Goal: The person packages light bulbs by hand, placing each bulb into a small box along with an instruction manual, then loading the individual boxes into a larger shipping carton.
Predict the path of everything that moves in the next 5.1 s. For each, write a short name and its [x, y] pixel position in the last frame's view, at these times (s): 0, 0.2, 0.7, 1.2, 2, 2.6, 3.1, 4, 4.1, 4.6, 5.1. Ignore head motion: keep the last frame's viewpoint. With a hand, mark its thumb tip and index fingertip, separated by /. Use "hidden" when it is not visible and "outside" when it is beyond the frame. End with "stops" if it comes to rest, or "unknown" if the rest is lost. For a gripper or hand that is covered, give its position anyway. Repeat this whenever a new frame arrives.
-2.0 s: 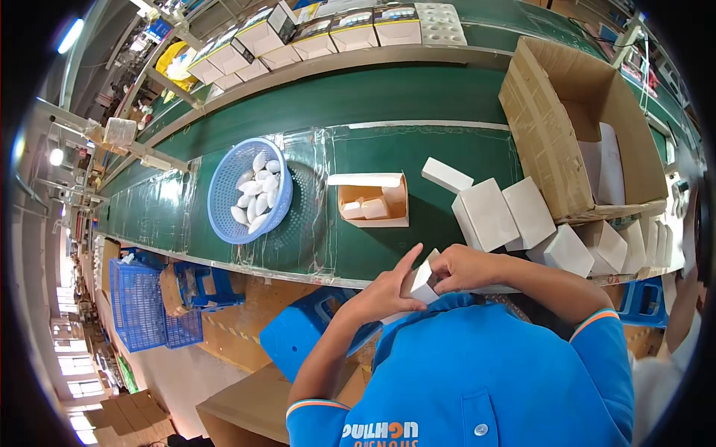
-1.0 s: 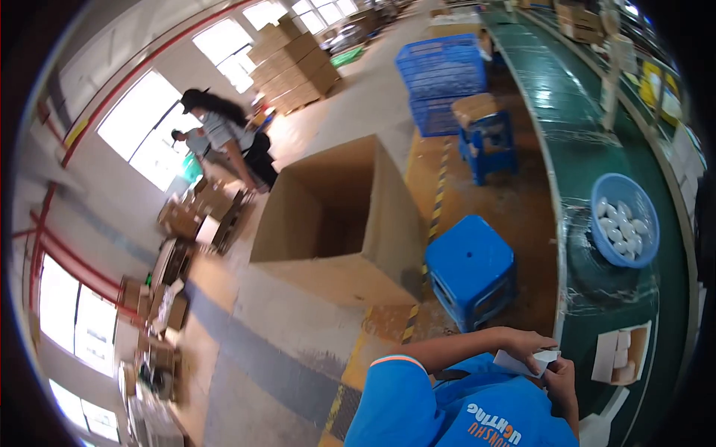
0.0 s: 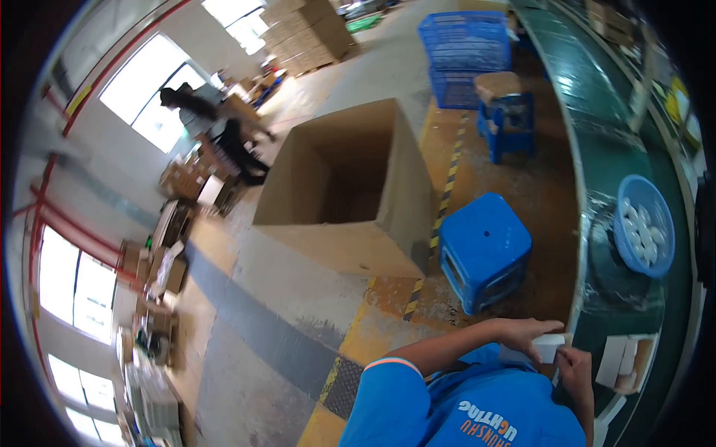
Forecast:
small white bulb box: [541, 349] [551, 344] [570, 367] [594, 359] [589, 304] [617, 279] hidden hidden hidden hidden [591, 362]
left hand: [531, 365]/[560, 325] [542, 359]/[570, 319] [567, 384]/[593, 362] [580, 368]/[601, 357] [588, 311]/[602, 305] [602, 284]/[612, 285] unknown
right hand: [558, 357]/[556, 355] [560, 359]/[562, 354] [571, 385]/[570, 381] [596, 375]/[595, 374] [592, 318]/[588, 313] [635, 301]/[633, 297] unknown

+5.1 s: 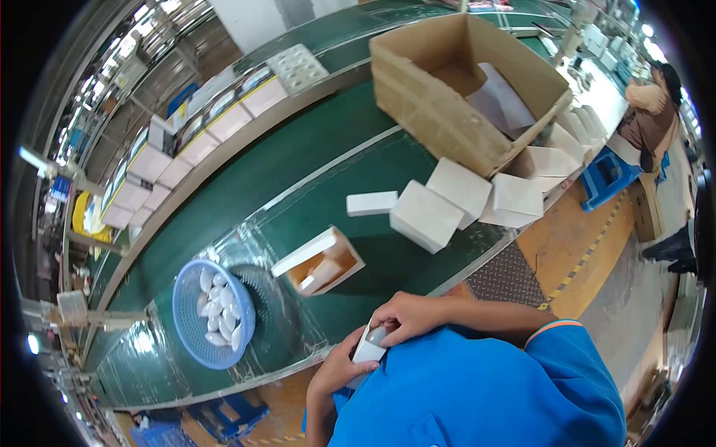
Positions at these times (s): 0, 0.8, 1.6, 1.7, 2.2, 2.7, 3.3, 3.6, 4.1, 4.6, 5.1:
small white bulb box: [368, 348] [347, 354] [338, 329] [339, 326] [353, 332] [359, 347] [341, 338] [349, 341] [368, 345] [372, 334] [368, 327]
left hand: [382, 366]/[368, 325] [365, 373]/[349, 332] [362, 344]/[324, 308] [364, 341]/[323, 305] [364, 341]/[332, 306] [370, 356]/[353, 323] [356, 352]/[324, 312] [363, 359]/[329, 315] [377, 348]/[367, 312] [380, 337]/[376, 311] [373, 333]/[368, 304]
right hand: [387, 345]/[374, 332] [362, 342]/[353, 341] [350, 333]/[333, 316] [353, 328]/[334, 315] [367, 331]/[354, 321] [373, 349]/[367, 336] [354, 330]/[344, 323] [361, 340]/[353, 330] [384, 349]/[383, 340] [381, 335]/[386, 333] [379, 330]/[385, 325]

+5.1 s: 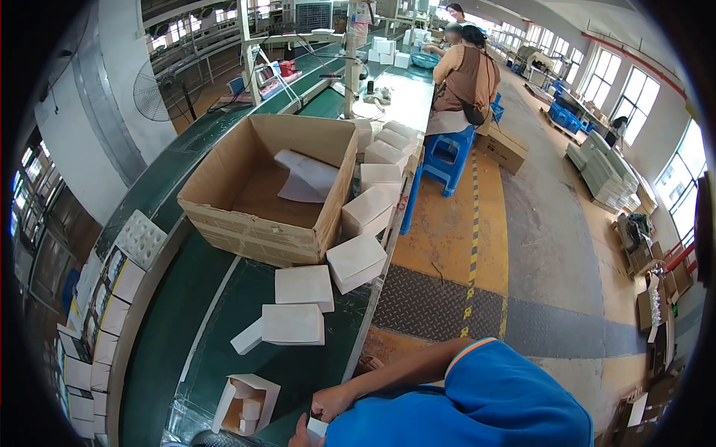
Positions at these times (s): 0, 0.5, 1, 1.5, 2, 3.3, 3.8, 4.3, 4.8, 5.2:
small white bulb box: [317, 428] [309, 426] [306, 427] [319, 429] [326, 431] [313, 436] outside [315, 443] [320, 437] [313, 435]
left hand: [324, 429]/[305, 412] [320, 431]/[298, 412] [319, 434]/[296, 414] [329, 434]/[304, 414] [337, 435]/[309, 414] [333, 441]/[292, 431] [333, 440]/[285, 444] [344, 440]/[298, 433] [327, 437]/[312, 424] [328, 442]/[305, 427]
right hand: [324, 426]/[327, 420] [317, 419]/[321, 415] [311, 411]/[304, 406] [321, 420]/[318, 417] [333, 421]/[321, 416] [307, 408]/[301, 412] [312, 438]/[300, 442] [322, 434]/[322, 428] [330, 429]/[337, 424] [333, 422]/[333, 420]

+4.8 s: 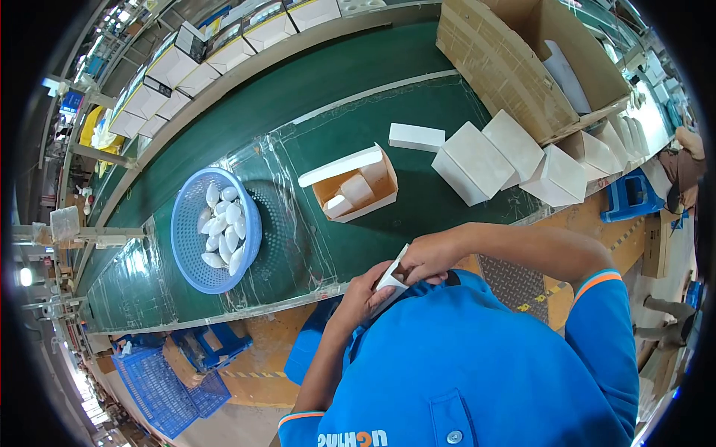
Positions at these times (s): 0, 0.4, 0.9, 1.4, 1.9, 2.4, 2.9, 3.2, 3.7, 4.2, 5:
small white bulb box: [390, 282] [384, 274] [376, 265] [384, 268] [365, 278] [334, 295] [290, 325] [279, 323] [283, 308] [327, 284] [372, 287]
white candle light bulb: [385, 276] [387, 271] hidden hidden hidden [356, 254] [250, 263] [232, 254] [235, 253] [403, 131] [409, 184]
left hand: [397, 289]/[394, 262] [392, 294]/[383, 259] [390, 286]/[368, 247] [397, 288]/[374, 248] [366, 275]/[342, 259] [334, 296]/[314, 271] [297, 341]/[281, 315] [285, 340]/[272, 316] [289, 328]/[278, 303] [333, 307]/[319, 274] [383, 306]/[360, 271]
right hand: [411, 285]/[419, 286] [425, 282]/[426, 280] [398, 267]/[387, 264] [405, 268]/[398, 261] [376, 265]/[361, 265] [364, 258]/[348, 245] [253, 270]/[241, 254] [234, 260]/[229, 245] [239, 260]/[232, 241] [413, 157]/[415, 112] [424, 188]/[410, 170]

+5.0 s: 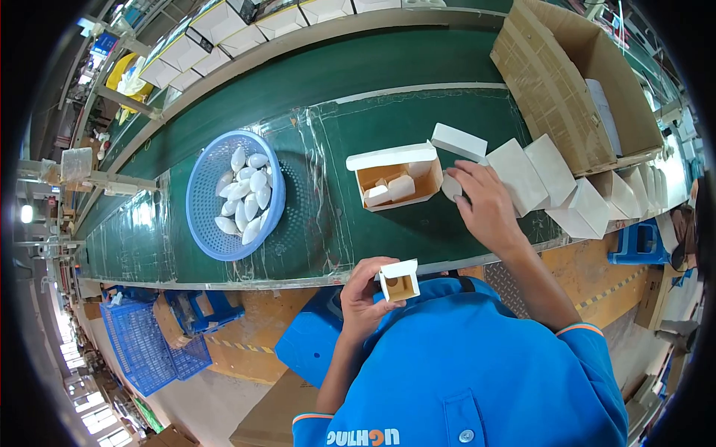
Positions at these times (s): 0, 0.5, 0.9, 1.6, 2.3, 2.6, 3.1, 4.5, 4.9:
small white bulb box: [399, 283] [406, 275] [418, 274] [477, 189] [444, 150] [438, 174] [425, 166] [412, 170] [405, 170]
open white carton with small boxes: [396, 178] [396, 178] [396, 178] [395, 166] [390, 166] [380, 180] [392, 166] [385, 177] [364, 180]
left hand: [407, 303]/[390, 265] [407, 298]/[394, 253] [411, 297]/[419, 252] [409, 191]/[412, 165] [421, 192]/[416, 181] [422, 204]/[422, 186] [420, 212]/[421, 194] stops
right hand: [465, 194]/[457, 174] [461, 266]/[430, 268] [461, 266]/[444, 254] [524, 204]/[539, 193] [490, 189]/[504, 183] [488, 213]/[502, 207] [467, 198]/[471, 181] [424, 185]/[431, 176] [426, 177]/[432, 173]

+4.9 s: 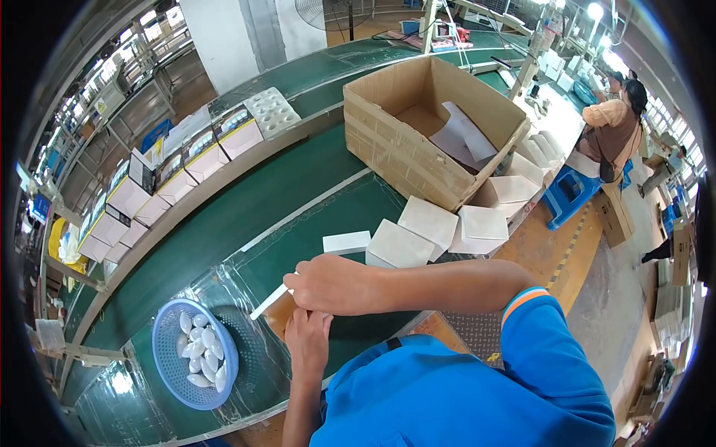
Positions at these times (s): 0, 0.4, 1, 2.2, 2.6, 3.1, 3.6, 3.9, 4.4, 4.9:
open white carton with small boxes: [284, 311] [287, 303] [293, 301] [295, 307] [286, 313] [288, 311] [295, 295] stops
bunch of white candle bulbs: hidden hidden hidden [415, 155] [415, 155] [417, 161] [419, 138] [419, 123] [420, 99] [342, 207]
left hand: [329, 317]/[322, 307] [323, 317]/[317, 304] [328, 318]/[320, 310] [328, 316]/[317, 311] [320, 321]/[308, 326] [320, 324]/[311, 316] [327, 307]/[319, 296] [328, 309]/[318, 301] [327, 308]/[317, 297] [326, 315]/[317, 295]
right hand: [314, 298]/[316, 293] [314, 298]/[312, 291] [313, 287]/[308, 281] [450, 153]/[451, 152] [476, 164]/[474, 158] [417, 184]/[395, 165] [421, 188]/[407, 177] [429, 184]/[416, 175] [427, 105]/[418, 92] [357, 225]/[350, 216]

